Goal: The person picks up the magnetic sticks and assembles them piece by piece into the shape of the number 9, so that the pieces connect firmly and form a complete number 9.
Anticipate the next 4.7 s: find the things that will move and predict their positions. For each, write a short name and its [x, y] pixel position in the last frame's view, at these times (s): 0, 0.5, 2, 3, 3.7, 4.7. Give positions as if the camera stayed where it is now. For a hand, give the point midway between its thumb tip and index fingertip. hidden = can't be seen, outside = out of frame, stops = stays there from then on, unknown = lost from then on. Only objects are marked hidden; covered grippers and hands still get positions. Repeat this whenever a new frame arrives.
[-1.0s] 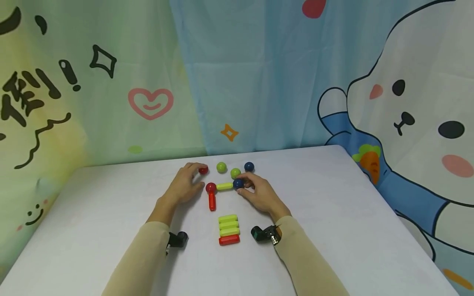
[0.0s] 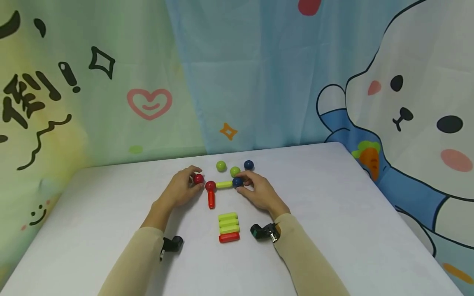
red magnetic ball: [199, 179] [198, 187] [200, 200] [202, 207] [205, 209] [207, 209]
left hand: [209, 177] [207, 186] [209, 198] [209, 206] [212, 206] [214, 209]
right hand: [243, 181] [242, 182] [222, 187] [217, 194] [216, 193] [227, 185]

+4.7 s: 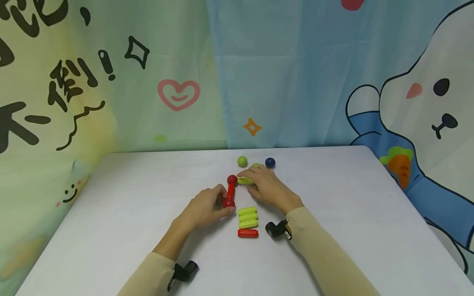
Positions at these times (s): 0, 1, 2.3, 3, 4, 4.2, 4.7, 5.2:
right hand: [248, 181] [257, 180] [259, 176] [260, 174] [259, 173] [259, 173] [255, 179] [250, 188]

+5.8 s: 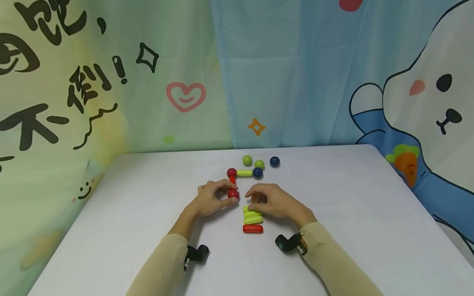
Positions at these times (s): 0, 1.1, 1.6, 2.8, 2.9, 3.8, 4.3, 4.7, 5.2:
yellow-green magnetic stick: [251, 208] [254, 198] [251, 194] stops
left hand: [242, 194] [242, 194] [242, 193] [242, 193] [242, 194] [249, 194] stops

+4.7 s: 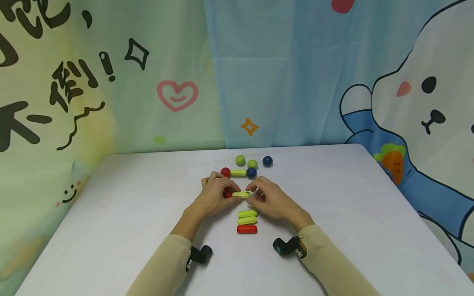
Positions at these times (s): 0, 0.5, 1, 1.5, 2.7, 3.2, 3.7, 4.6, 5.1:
yellow-green magnetic stick: [247, 214] [247, 214] [251, 214] [264, 210] [264, 188] [261, 185] [257, 184] [254, 185] [253, 186]
left hand: [246, 194] [245, 195] [245, 195] [245, 195] [244, 175] stops
right hand: [252, 195] [252, 206] [257, 211] [265, 207] [267, 187] [264, 185] [261, 184] stops

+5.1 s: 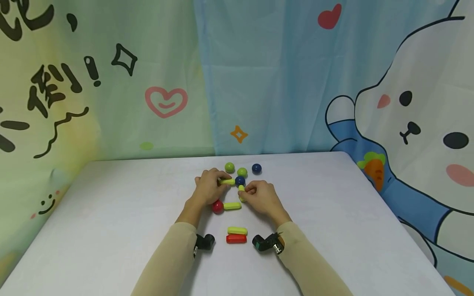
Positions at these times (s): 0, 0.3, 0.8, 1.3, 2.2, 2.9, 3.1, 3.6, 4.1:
dark blue magnetic ball: [256, 169] [256, 169] [256, 169] [257, 168] [257, 170] [261, 179] [262, 180] [262, 186] [260, 193]
left hand: [236, 181] [236, 180] [231, 181] [227, 189] [233, 207] [236, 207] stops
right hand: [247, 192] [248, 191] [255, 177] [258, 172] [257, 172] [262, 177] [263, 178] [263, 185] [263, 191]

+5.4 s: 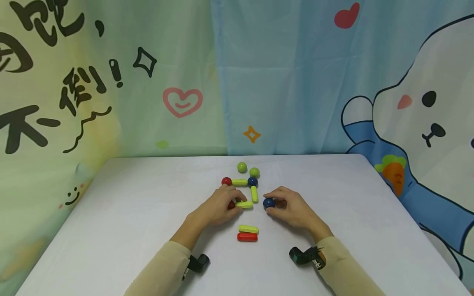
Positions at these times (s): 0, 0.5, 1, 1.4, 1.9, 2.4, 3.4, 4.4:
dark blue magnetic ball: [269, 203] [262, 206] [259, 205] stops
left hand: [249, 204] [249, 204] [249, 205] [249, 204] [253, 204] [258, 206] stops
right hand: [270, 202] [264, 204] [262, 205] [262, 204] [262, 204] [265, 193] [262, 188] [259, 188]

